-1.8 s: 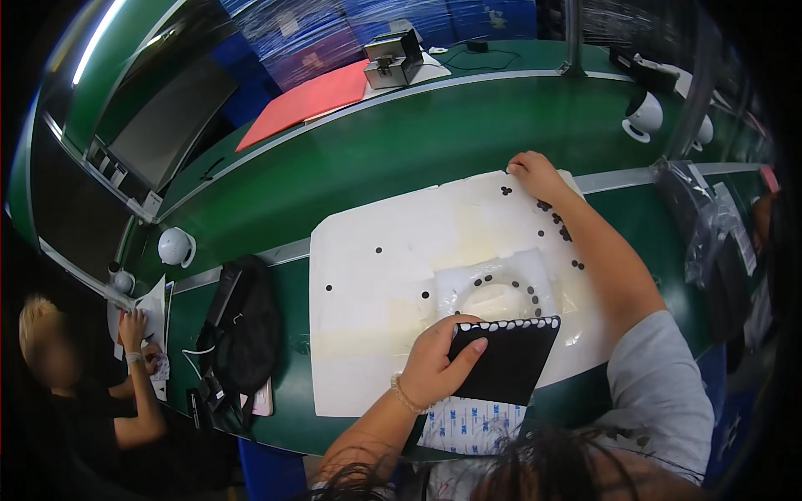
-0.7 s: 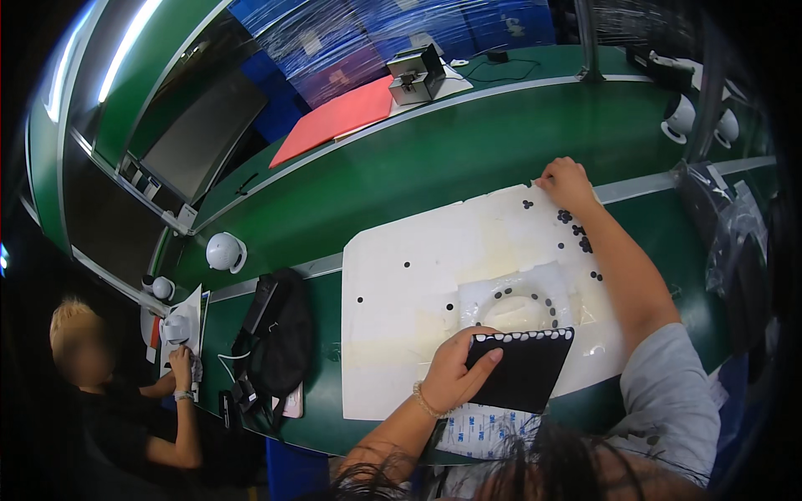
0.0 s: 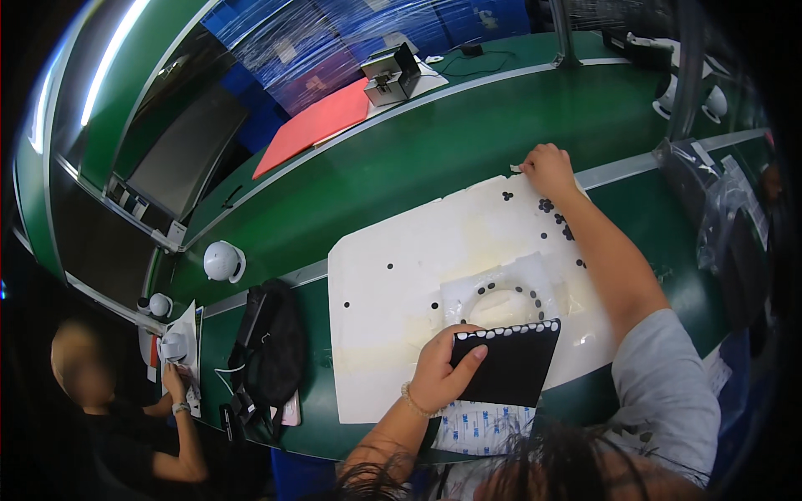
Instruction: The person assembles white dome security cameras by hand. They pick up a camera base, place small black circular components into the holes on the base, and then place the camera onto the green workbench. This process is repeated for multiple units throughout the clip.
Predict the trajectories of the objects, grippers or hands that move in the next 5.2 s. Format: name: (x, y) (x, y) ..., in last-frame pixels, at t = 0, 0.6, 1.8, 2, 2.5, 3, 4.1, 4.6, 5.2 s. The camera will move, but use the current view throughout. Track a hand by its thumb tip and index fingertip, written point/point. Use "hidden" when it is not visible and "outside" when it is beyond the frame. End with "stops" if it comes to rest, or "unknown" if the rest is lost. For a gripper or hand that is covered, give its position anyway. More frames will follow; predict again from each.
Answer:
black adhesive pad sheet with 3M backing: (499, 378) (498, 381) (501, 381) (501, 382) (502, 382) hidden (510, 390) (509, 386) (503, 390)
small white paper strip: (515, 168) (521, 172) (518, 169) (524, 162) (523, 169) (538, 156) (528, 172) (548, 154) (579, 170)
right hand: (522, 167)/(530, 167) (527, 169)/(533, 169) (533, 170)/(541, 172) (534, 167)/(543, 169) (542, 171)/(544, 170) (555, 161)/(554, 161) (551, 172)/(551, 169) (566, 151)/(568, 150) (609, 182)/(614, 179)

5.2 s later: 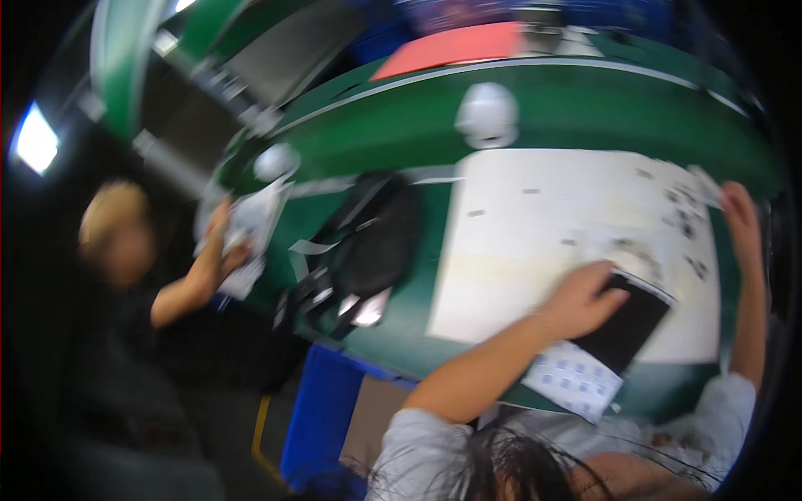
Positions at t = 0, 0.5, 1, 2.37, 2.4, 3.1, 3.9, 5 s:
black adhesive pad sheet with 3M backing: (604, 341) (607, 335) (605, 334) (624, 352) (628, 357) (627, 336) (636, 335) (638, 338)
white dome security camera: (487, 115) (487, 115) (487, 115) (630, 151) (642, 164) (656, 258) stops
left hand: (622, 296)/(620, 273) (611, 284)/(608, 270) (608, 283)/(606, 265) (619, 341)/(643, 320) (618, 350)/(644, 330) (617, 311)/(612, 301) (615, 311)/(604, 309) (632, 323)/(627, 312)

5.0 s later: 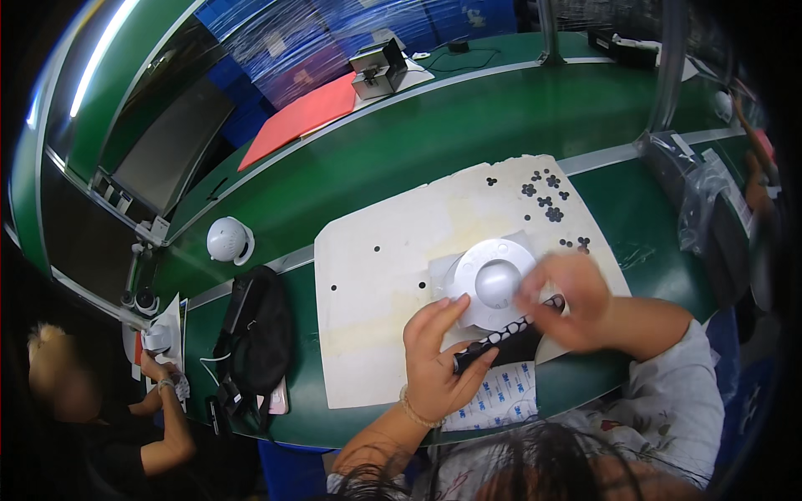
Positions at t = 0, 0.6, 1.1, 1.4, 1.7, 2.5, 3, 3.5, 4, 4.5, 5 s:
black adhesive pad sheet with 3M backing: (504, 359) (517, 360) (516, 364) (515, 366) (515, 368) (516, 371) (519, 370) (514, 368) (513, 375) stops
small black round pad: hidden (505, 222) (501, 255) (498, 274) (486, 268) (478, 267) stops
small black round pad: hidden (517, 184) (500, 246) (493, 253) (474, 220) (488, 236) (452, 223) hidden hidden hidden hidden
left hand: (491, 348)/(479, 341) (497, 356)/(491, 344) (496, 360)/(494, 343) (493, 363)/(496, 348) (497, 364)/(500, 348) (496, 361)/(503, 348) (499, 365)/(505, 350) (496, 355)/(499, 343) (498, 355)/(499, 342) (496, 353)/(498, 341) (495, 348)/(497, 337)
right hand: (530, 304)/(530, 274) (525, 251)/(516, 186) (529, 274)/(510, 253) (533, 286)/(500, 270) (506, 267)/(482, 223) (515, 278)/(495, 237) (502, 273)/(459, 221) (528, 274)/(518, 245) (519, 313)/(521, 310) (516, 320)/(518, 315) (524, 351)/(525, 310)

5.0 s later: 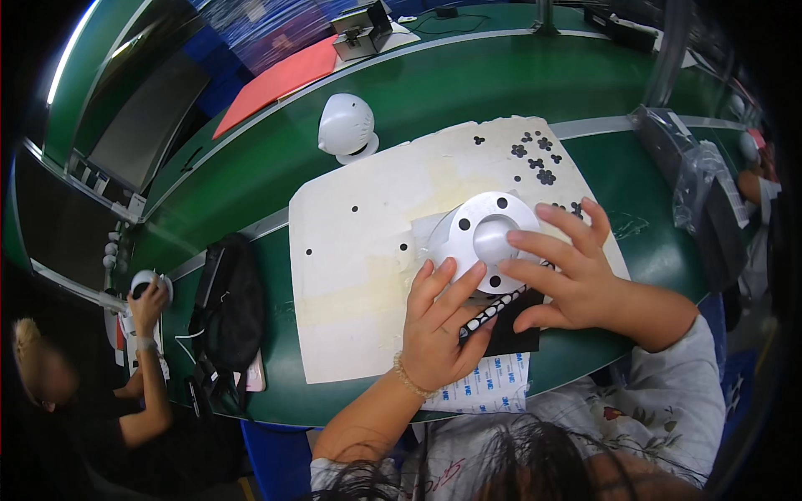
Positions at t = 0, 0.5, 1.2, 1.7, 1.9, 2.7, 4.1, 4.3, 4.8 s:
black adhesive pad sheet with 3M backing: (501, 347) (497, 349) (506, 341) (508, 338) (508, 340) (502, 342) (487, 329) stops
white dome security camera: (486, 242) (485, 242) (487, 243) (486, 243) (487, 243) (563, 78) hidden hidden hidden
left hand: (482, 318)/(484, 305) (484, 319)/(481, 304) (481, 320)/(479, 302) (483, 319)/(480, 302) (482, 321)/(480, 302) (497, 323)/(498, 295) (459, 316)/(451, 307) (449, 310)/(438, 313) (447, 303)/(435, 309)
right hand: (516, 322)/(517, 275) (519, 316)/(521, 308) (535, 261)/(534, 255) (545, 270)/(541, 240) (533, 255)/(520, 238) (528, 114)/(530, 109) (535, 292)/(519, 234) (530, 284)/(518, 249) (523, 290)/(509, 239)

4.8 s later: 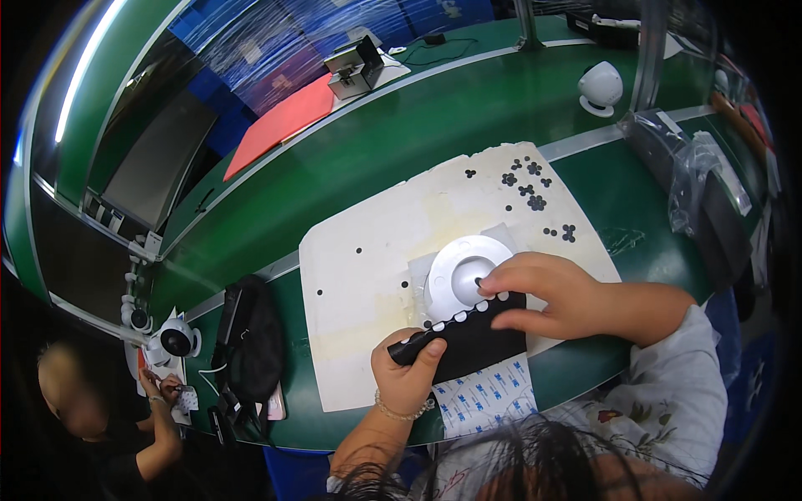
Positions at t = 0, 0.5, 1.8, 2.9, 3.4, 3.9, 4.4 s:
black adhesive pad sheet with 3M backing: (476, 356) (475, 359) (493, 361) (491, 371) stops
small black round pad: hidden hidden (450, 180) (433, 243) hidden hidden hidden
left hand: (440, 339)/(432, 344) (441, 339)/(432, 348) (470, 360)/(470, 343) (479, 365)/(480, 344) (480, 365)/(479, 344) (469, 364)/(479, 344) (466, 362)/(477, 343)
right hand: (506, 324)/(484, 282) (508, 311)/(487, 296) (486, 243)/(456, 183) (468, 284)/(435, 249) (475, 294)/(446, 277) (505, 319)/(505, 313) (513, 329)/(503, 316)

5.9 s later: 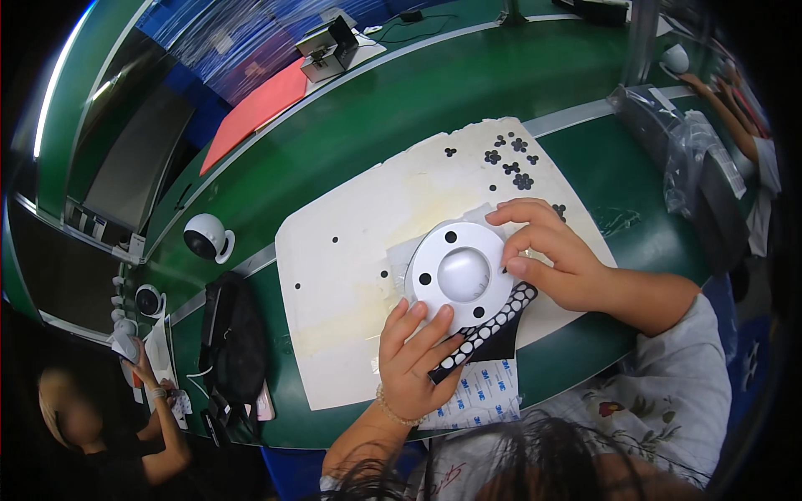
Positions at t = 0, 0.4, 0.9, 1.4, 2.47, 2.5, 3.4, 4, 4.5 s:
black adhesive pad sheet with 3M backing: (485, 353) (485, 354) (484, 354) (486, 354) (486, 355) (486, 355) (480, 362) (475, 362) (429, 336)
white dome security camera: (457, 273) (457, 273) (458, 275) (458, 275) (458, 274) (457, 274) (461, 271) (474, 75) (393, 114)
small black round pad: (505, 268) (503, 274) (502, 275) (511, 284) (502, 275) (501, 275) hidden hidden hidden
left hand: (456, 358)/(459, 339) (456, 360)/(457, 339) (457, 361)/(459, 340) (456, 362)/(457, 341) (455, 361)/(457, 340) (455, 360)/(456, 339) (468, 354)/(468, 335) (468, 347)/(465, 328) (395, 293)/(368, 267)
right hand: (514, 271)/(509, 263) (511, 275)/(508, 265) (516, 294)/(508, 272) (514, 284)/(512, 275) (512, 286)/(504, 268) (513, 286)/(505, 268) (511, 257)/(496, 249) (485, 117)/(477, 106) (392, 256)/(369, 260)

